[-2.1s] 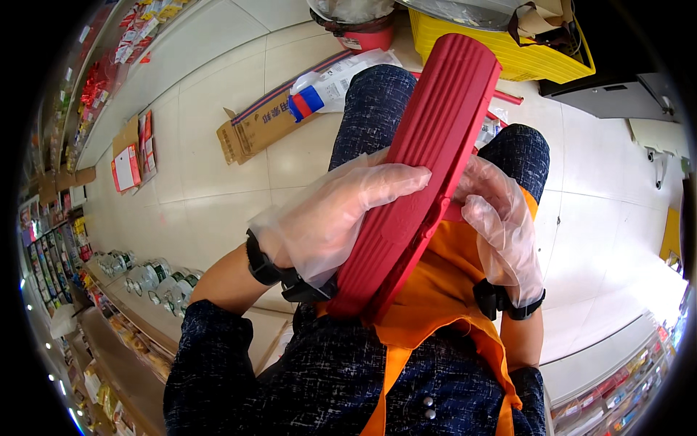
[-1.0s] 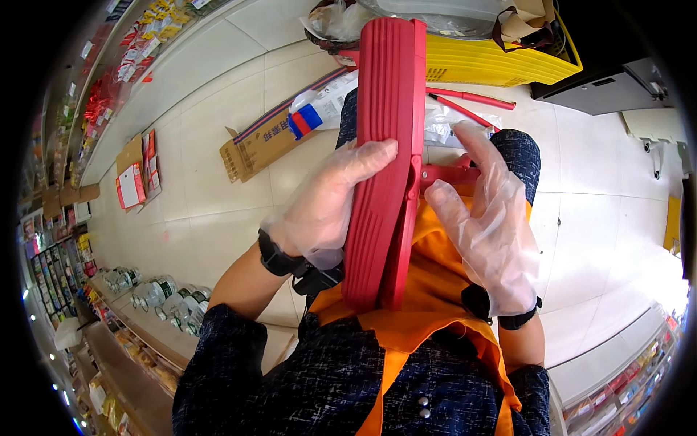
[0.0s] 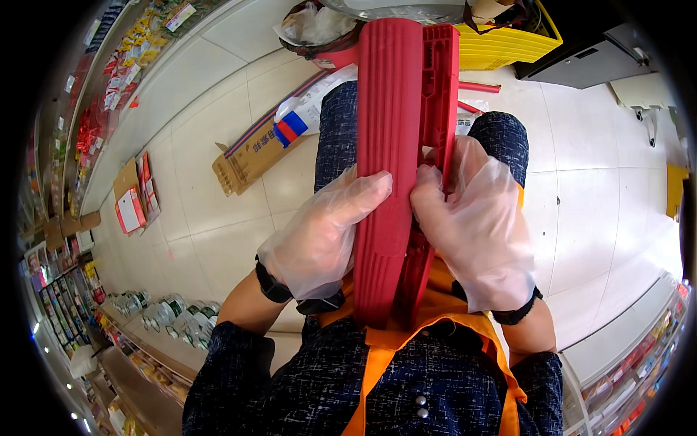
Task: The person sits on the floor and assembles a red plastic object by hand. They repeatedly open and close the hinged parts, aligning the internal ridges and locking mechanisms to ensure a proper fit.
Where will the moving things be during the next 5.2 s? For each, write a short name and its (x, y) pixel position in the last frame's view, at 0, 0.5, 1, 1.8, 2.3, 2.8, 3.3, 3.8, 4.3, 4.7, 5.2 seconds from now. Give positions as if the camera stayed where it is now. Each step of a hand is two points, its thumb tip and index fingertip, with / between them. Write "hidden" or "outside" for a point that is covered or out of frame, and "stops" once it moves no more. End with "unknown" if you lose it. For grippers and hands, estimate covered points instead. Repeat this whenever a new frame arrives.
red ribbed sponge mop pad: (388, 183) (378, 180) (398, 199) (389, 184) (373, 177) (359, 187) (376, 153) (402, 162) (410, 159) (410, 163) (418, 159)
red plastic hinged mop frame: (427, 191) (417, 198) (434, 215) (421, 184) (427, 157) (470, 156) (445, 167) (434, 165) (432, 177) (431, 182) (433, 173)
left hand: (384, 169)/(415, 153) (374, 153)/(411, 145) (395, 164)/(426, 168) (382, 154)/(417, 176) (376, 119)/(406, 137) (413, 176)/(392, 136) (438, 106)/(434, 121) (450, 136)/(444, 117) (451, 148)/(440, 113) (445, 138)/(438, 108) (448, 148)/(429, 97)
right hand: (422, 169)/(443, 173) (453, 179)/(443, 167) (450, 204)/(442, 190) (445, 172)/(427, 159) (439, 174)/(437, 134) (474, 171)/(482, 126) (450, 184)/(460, 141) (443, 179)/(444, 139) (438, 182)/(434, 141) stops

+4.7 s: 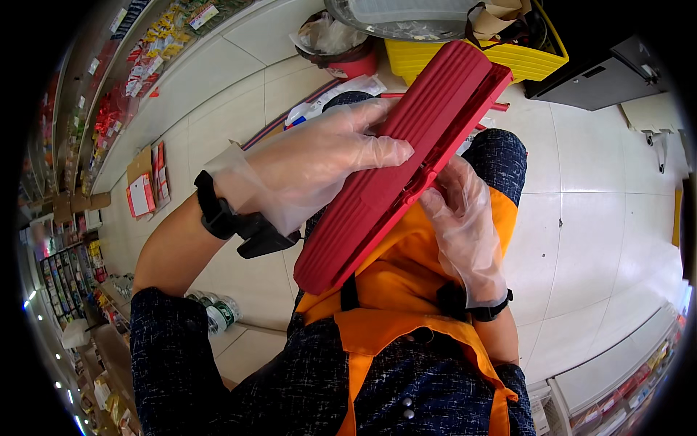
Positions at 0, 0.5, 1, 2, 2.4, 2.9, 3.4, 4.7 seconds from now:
red ribbed sponge mop pad: (387, 169) (394, 165) (398, 156) (384, 192) (397, 163) (391, 164) (391, 158) (394, 158)
red plastic hinged mop frame: (414, 190) (416, 181) (413, 182) (411, 197) (429, 163) (426, 157) (425, 155) (431, 161)
left hand: (414, 146)/(422, 120) (414, 155)/(414, 109) (411, 170)/(407, 110) (416, 138)/(425, 79) (433, 90)/(429, 121) (410, 149)/(419, 129) (413, 120)/(418, 130) (420, 126)/(426, 135)
right hand: (420, 192)/(420, 155) (415, 189)/(417, 154) (412, 195)/(414, 165) (416, 180)/(414, 147) (424, 151)/(418, 136) (425, 151)/(423, 128) (426, 153)/(423, 130) (438, 156)/(436, 131)

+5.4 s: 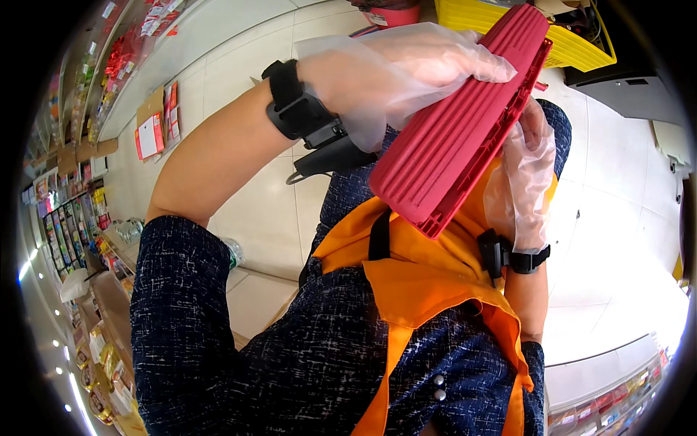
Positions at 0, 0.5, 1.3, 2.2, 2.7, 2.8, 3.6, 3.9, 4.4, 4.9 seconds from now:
red ribbed sponge mop pad: (463, 109) (462, 98) (493, 101) (528, 39) (565, 55) (581, 37) hidden (621, 37) (615, 42) hidden
red plastic hinged mop frame: (501, 125) (493, 105) (511, 111) (529, 63) (540, 26) (547, 18) (587, 22) (564, 29) (573, 35) (544, 40)
left hand: (495, 107)/(511, 72) (508, 75)/(497, 74) (520, 104)/(515, 84) (556, 31)/(519, 34) (592, 71)/(575, 39) (577, 68)/(562, 14) (544, 39)/(503, 3) (589, 188)/(582, 102) (594, 159)/(592, 132) (574, 126)/(566, 99)
right hand: (502, 111)/(502, 87) (494, 97)/(493, 77) (507, 91)/(516, 72) (534, 97)/(500, 105) (517, 150)/(479, 122) (511, 158)/(492, 107) (617, 163)/(536, 140) (532, 157)/(495, 135) (593, 188)/(503, 179) (561, 144)/(511, 120)

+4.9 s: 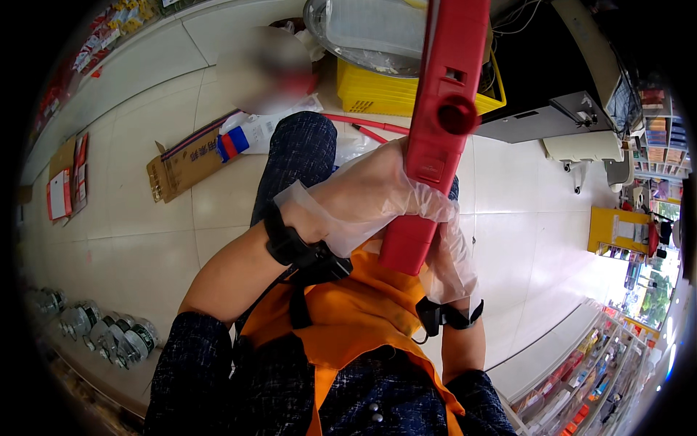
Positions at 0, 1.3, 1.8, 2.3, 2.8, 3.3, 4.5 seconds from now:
red ribbed sponge mop pad: hidden (414, 160) (415, 181) (407, 178) (399, 178) (387, 200) (380, 222)
red plastic hinged mop frame: (441, 125) (428, 190) (427, 208) (424, 197) (416, 198) (403, 233) (397, 252)
left hand: (463, 206)/(456, 177) (408, 262)/(418, 157) (404, 278)/(412, 171) (418, 268)/(413, 169) (404, 265)/(400, 171) (398, 290)/(384, 179) (398, 279)/(378, 183)
right hand: (451, 209)/(406, 192) (397, 220)/(415, 167) (457, 190)/(445, 152) (448, 164)/(442, 145) (443, 166)/(467, 139) (409, 212)/(446, 160) (409, 219)/(440, 168)

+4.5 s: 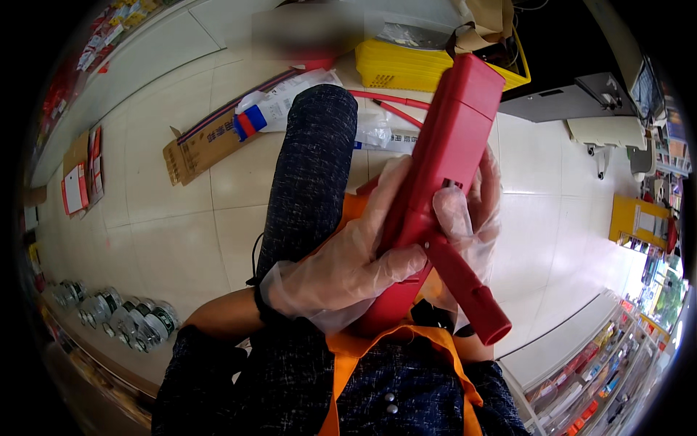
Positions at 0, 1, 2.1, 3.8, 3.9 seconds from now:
red ribbed sponge mop pad: (405, 196) hidden (397, 207) (409, 215) (410, 213)
red plastic hinged mop frame: (423, 229) (414, 203) (414, 233) (425, 244) (423, 243)
left hand: (424, 258)/(402, 155) (435, 235)/(411, 130) (428, 268)/(422, 192) (441, 286)/(432, 155) (435, 285)/(430, 157)
right hand: (436, 192)/(467, 140) (452, 187)/(450, 145) (469, 152)/(424, 155) (512, 140)/(494, 117) (511, 138)/(496, 117)

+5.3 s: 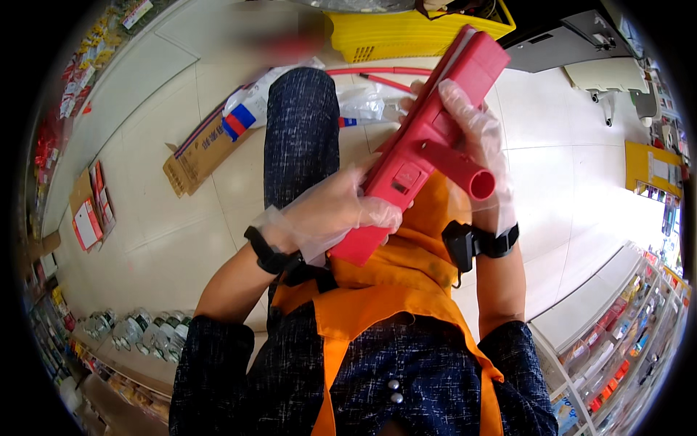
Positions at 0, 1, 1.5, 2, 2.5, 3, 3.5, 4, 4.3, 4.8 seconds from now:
red ribbed sponge mop pad: (396, 136) (400, 152) (417, 154) (415, 157) (445, 169) (420, 167) (401, 163) (382, 149) stops
red plastic hinged mop frame: (423, 147) (415, 181) (417, 204) (406, 215) (436, 234) (429, 220) (423, 212) (411, 186) (415, 183) (408, 192)
left hand: (404, 217)/(408, 174) (390, 241)/(387, 148) (403, 249)/(385, 159) (398, 254)/(382, 160) (419, 221)/(412, 140) (479, 164)/(465, 66) (457, 124)/(452, 70) (425, 91)/(423, 48) (424, 88)/(419, 47) (425, 98)/(423, 46)
right hand: (445, 88)/(429, 87) (502, 85)/(433, 77) (561, 119)/(515, 69) (539, 117)/(526, 63) (487, 157)/(471, 85) (485, 145)/(484, 110) (484, 139)/(470, 118) (447, 118)/(446, 90) (441, 126)/(445, 89) (447, 128)/(438, 99)

